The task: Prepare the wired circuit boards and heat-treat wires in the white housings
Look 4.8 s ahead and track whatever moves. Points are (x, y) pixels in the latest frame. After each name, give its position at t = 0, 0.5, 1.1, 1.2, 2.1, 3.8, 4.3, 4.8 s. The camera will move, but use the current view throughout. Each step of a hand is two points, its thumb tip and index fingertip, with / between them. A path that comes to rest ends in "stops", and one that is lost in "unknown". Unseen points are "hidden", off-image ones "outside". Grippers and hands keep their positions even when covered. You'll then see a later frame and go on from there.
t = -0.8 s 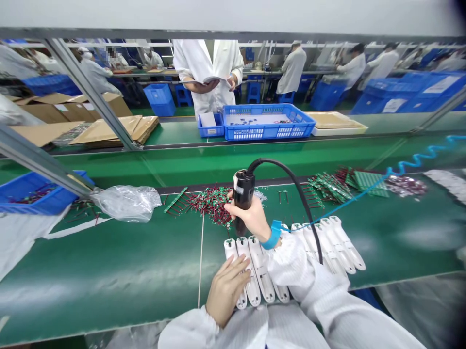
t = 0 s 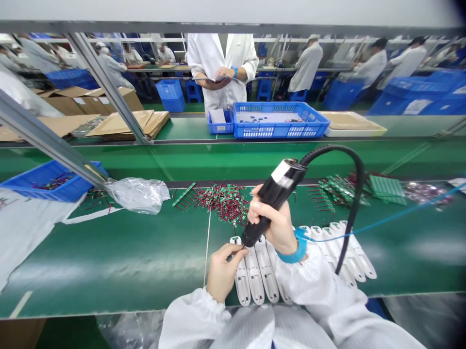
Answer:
black handheld heat tool: (272, 201) (251, 198) (239, 198) (239, 198) (298, 184) (282, 209) (270, 201) (248, 201)
left hand: (246, 251)/(246, 254) (250, 271)/(236, 240) (248, 271)/(235, 241) (248, 271)/(235, 241) (250, 266)/(243, 241) (256, 245)/(260, 246) (243, 243)/(247, 244) (245, 261)/(236, 269)
right hand: (251, 203)/(254, 193) (233, 200)/(237, 193) (221, 202)/(228, 197) (221, 202)/(226, 196) (285, 177)/(293, 173) (258, 230)/(253, 193) (244, 209)/(249, 197) (230, 203)/(237, 198)

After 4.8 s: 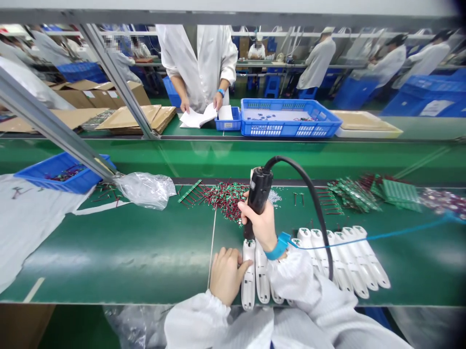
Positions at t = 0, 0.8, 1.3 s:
black handheld heat tool: (257, 201) (258, 200) (366, 192)
right hand: (239, 203)/(245, 197) (239, 202)/(245, 198) (330, 193)/(336, 184)

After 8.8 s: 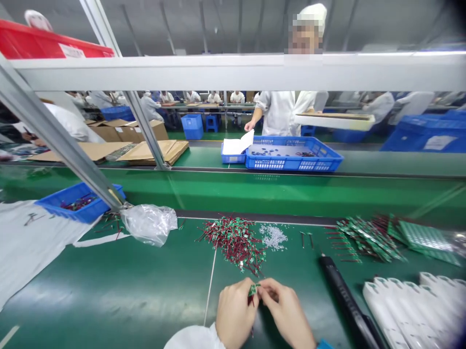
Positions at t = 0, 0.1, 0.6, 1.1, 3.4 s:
green circuit board strip with red and black wires: (253, 290) (253, 287) (252, 279) (251, 283) (243, 262)
left hand: (251, 291)/(255, 300) (250, 290)/(254, 299) (252, 278)/(255, 288) (254, 280)/(253, 291) unknown
right hand: (259, 286)/(251, 289) (259, 286)/(252, 290) (262, 280)/(258, 286) (259, 283)/(255, 286) (243, 262)/(242, 264)

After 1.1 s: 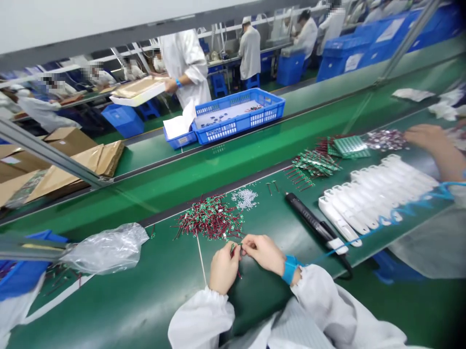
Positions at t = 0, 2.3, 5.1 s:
green circuit board strip with red and black wires: (237, 250) (222, 239) (198, 214)
right hand: (243, 246)/(241, 251) (221, 239)/(223, 240) (202, 204)/(202, 213)

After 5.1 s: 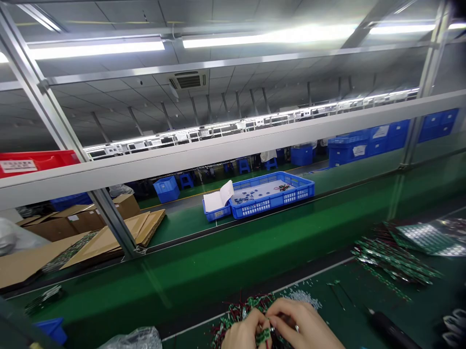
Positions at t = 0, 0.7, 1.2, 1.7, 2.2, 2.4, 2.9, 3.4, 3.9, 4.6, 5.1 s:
green circuit board strip with red and black wires: (264, 334) (274, 336) (265, 332) (269, 337) outside outside outside (294, 348) (266, 326) (276, 324) (290, 331)
right hand: (269, 315)/(267, 332) (279, 316)/(278, 328) (277, 322)/(270, 323) (280, 326)/(279, 339) (283, 333)/(278, 344) (288, 335)/outside (301, 343)/outside (305, 342)/outside (273, 333)/(266, 325) (288, 342)/(269, 325) (308, 324)/(304, 329)

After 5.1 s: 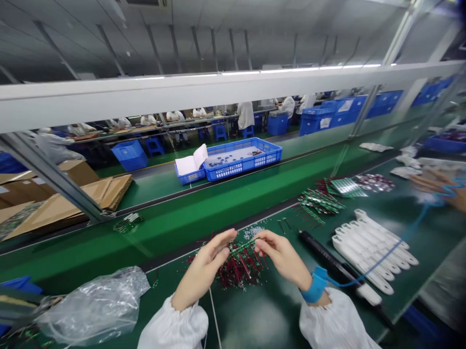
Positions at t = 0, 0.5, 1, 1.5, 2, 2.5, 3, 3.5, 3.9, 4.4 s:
green circuit board strip with red and black wires: (243, 246) (244, 249) (244, 253) (247, 255) (245, 256) (249, 257) (249, 257) (248, 254) (245, 257) (248, 255)
left hand: (235, 251)/(241, 234) (242, 246)/(252, 255) (243, 252)/(248, 253) (243, 254)/(245, 263) (240, 257)/(242, 265) (241, 261)/(245, 266) (242, 258)/(244, 265) (248, 250)/(249, 260) (242, 257)/(243, 263) (243, 255)/(244, 265)
right hand: (256, 241)/(254, 245) (248, 249)/(243, 251) (251, 252)/(243, 253) (249, 254)/(246, 259) (248, 255)/(248, 265) (251, 256)/(251, 265) (252, 257)/(252, 266) (247, 253)/(244, 257) (247, 258)/(241, 263) (247, 254)/(245, 259)

